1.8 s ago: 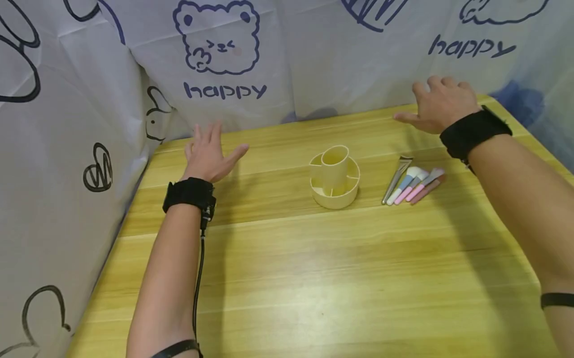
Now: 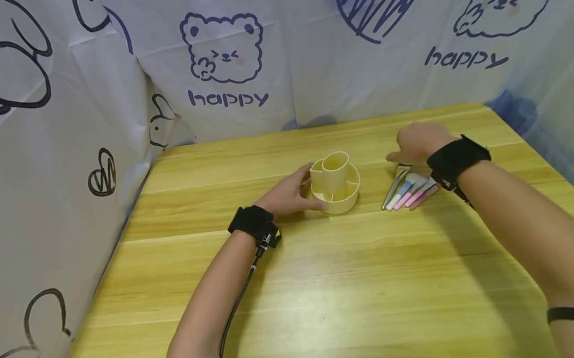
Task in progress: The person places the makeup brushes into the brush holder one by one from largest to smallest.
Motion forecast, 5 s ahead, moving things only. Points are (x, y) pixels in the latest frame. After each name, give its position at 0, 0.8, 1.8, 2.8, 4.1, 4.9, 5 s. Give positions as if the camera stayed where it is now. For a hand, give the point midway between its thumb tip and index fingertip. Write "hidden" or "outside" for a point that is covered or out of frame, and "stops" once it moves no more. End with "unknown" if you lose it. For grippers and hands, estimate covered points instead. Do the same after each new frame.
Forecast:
metallic gold flat makeup brush: (394, 187) (394, 187) (387, 187) (386, 172) (386, 157) stops
right hand: (389, 159) (382, 177) (382, 181) (375, 171) (377, 157) stops

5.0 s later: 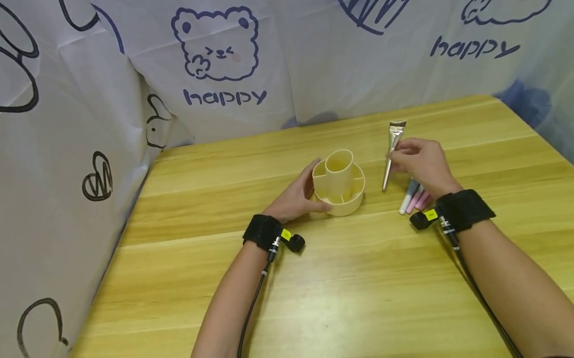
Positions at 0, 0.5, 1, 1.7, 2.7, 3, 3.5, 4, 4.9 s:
metallic gold flat makeup brush: (391, 153) (392, 153) (394, 153) (394, 148) (395, 148) (396, 148) (396, 147) (397, 143) (391, 137)
right hand: (382, 152) (383, 153) (386, 153) (388, 148) (387, 149) (387, 148) (388, 147) (389, 144) (384, 139)

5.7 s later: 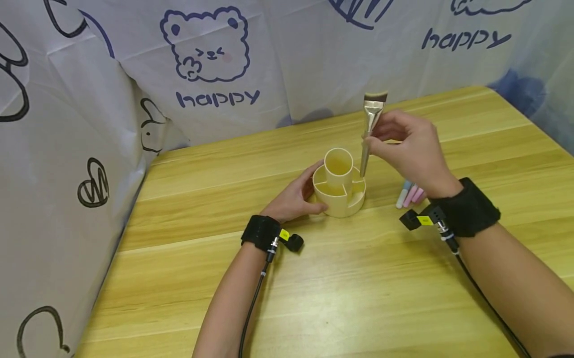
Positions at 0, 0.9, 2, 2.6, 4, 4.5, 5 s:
metallic gold flat makeup brush: (369, 133) (346, 157) (321, 188) stops
right hand: (360, 137) (341, 159) (340, 159) (351, 149) (362, 150) (364, 155) (369, 159)

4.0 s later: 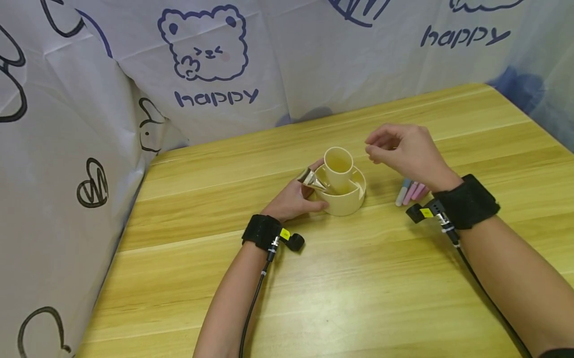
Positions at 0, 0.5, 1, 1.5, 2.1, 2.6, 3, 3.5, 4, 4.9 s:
right hand: (361, 149) (364, 153) (368, 158) (375, 164) (380, 172) (388, 179) (392, 179) (400, 179) (399, 178) (394, 179)

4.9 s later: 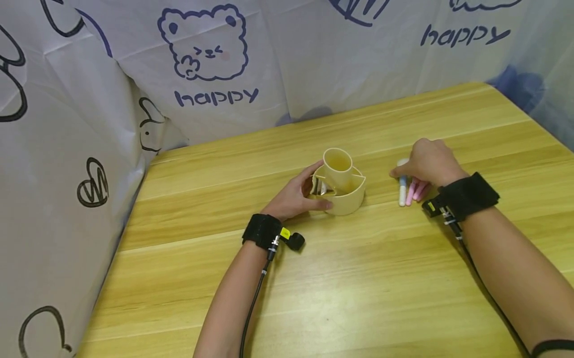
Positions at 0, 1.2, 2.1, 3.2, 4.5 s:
white and blue fluffy makeup brush: (403, 181) (403, 171) (402, 169) (395, 164) (393, 161)
right hand: (394, 178) (392, 162) (388, 161) (383, 158) (380, 155)

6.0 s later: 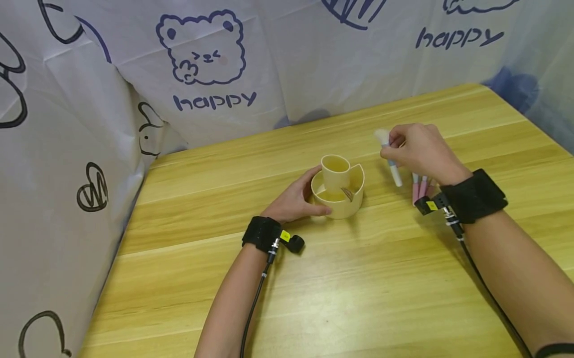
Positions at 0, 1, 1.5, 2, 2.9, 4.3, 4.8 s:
white and blue fluffy makeup brush: (390, 158) (390, 153) (385, 151) (379, 152) (369, 149) (361, 154) (354, 161)
right hand: (378, 153) (380, 147) (375, 145) (369, 147) (359, 144) (354, 150) (346, 155)

